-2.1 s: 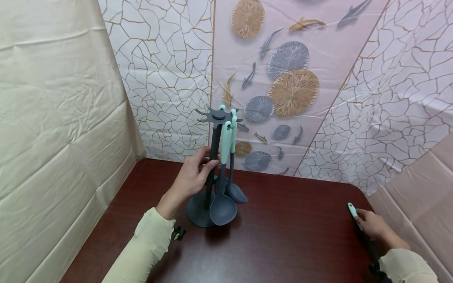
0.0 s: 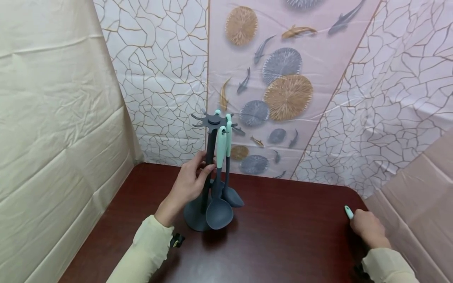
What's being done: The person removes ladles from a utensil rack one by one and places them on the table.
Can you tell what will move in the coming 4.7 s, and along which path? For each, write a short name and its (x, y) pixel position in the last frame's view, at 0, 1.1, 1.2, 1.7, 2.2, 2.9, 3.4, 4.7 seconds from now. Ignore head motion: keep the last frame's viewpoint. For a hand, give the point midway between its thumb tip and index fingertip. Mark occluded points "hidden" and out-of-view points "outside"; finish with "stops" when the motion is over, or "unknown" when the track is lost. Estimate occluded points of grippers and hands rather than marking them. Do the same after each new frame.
dark gray spatula with mint handle: (349, 212) (349, 213) (349, 213) (350, 213) (366, 244) stops
right hand: (359, 220) (360, 221) (360, 221) (357, 218) (348, 206) (331, 197) (321, 192) (308, 192)

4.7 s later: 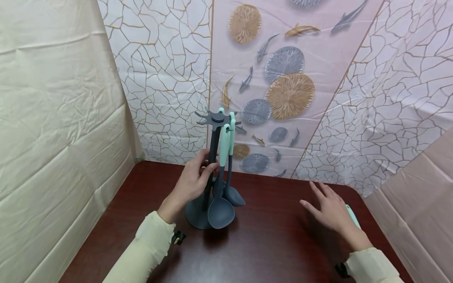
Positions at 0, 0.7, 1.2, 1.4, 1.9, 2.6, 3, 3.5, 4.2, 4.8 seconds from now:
right hand: (309, 190) (304, 189) (299, 189) (299, 188) (294, 186) (287, 186) (284, 187) (278, 187) (268, 186) (257, 181)

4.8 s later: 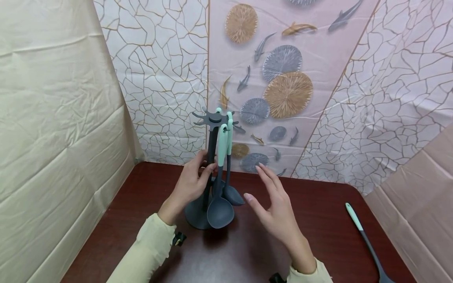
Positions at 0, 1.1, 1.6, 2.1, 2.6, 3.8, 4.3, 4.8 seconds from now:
right hand: (255, 181) (241, 179) (234, 171) (230, 155) (225, 147) (226, 151) stops

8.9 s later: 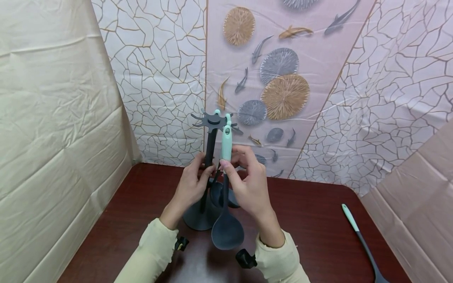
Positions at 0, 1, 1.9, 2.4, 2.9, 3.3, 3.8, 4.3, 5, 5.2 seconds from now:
dark gray round ladle with mint handle: (226, 186) (225, 185) (228, 186) (233, 187) (235, 187) (236, 186) (241, 185) (247, 189) (254, 194) (256, 195)
right hand: (229, 156) (230, 158) (233, 158) (238, 158) (240, 159) (244, 157) (249, 154) (255, 157) (263, 161) (265, 162)

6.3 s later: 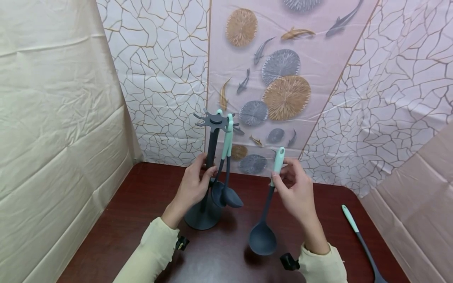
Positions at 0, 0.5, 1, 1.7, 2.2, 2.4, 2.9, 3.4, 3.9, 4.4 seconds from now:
dark gray round ladle with mint handle: (269, 200) (270, 204) (278, 209) (293, 216) (300, 220) (304, 223) (315, 229) (321, 232) (329, 235) (336, 239)
right hand: (278, 167) (278, 170) (285, 173) (298, 180) (304, 183) (307, 186) (317, 190) (322, 193) (330, 196) (333, 201)

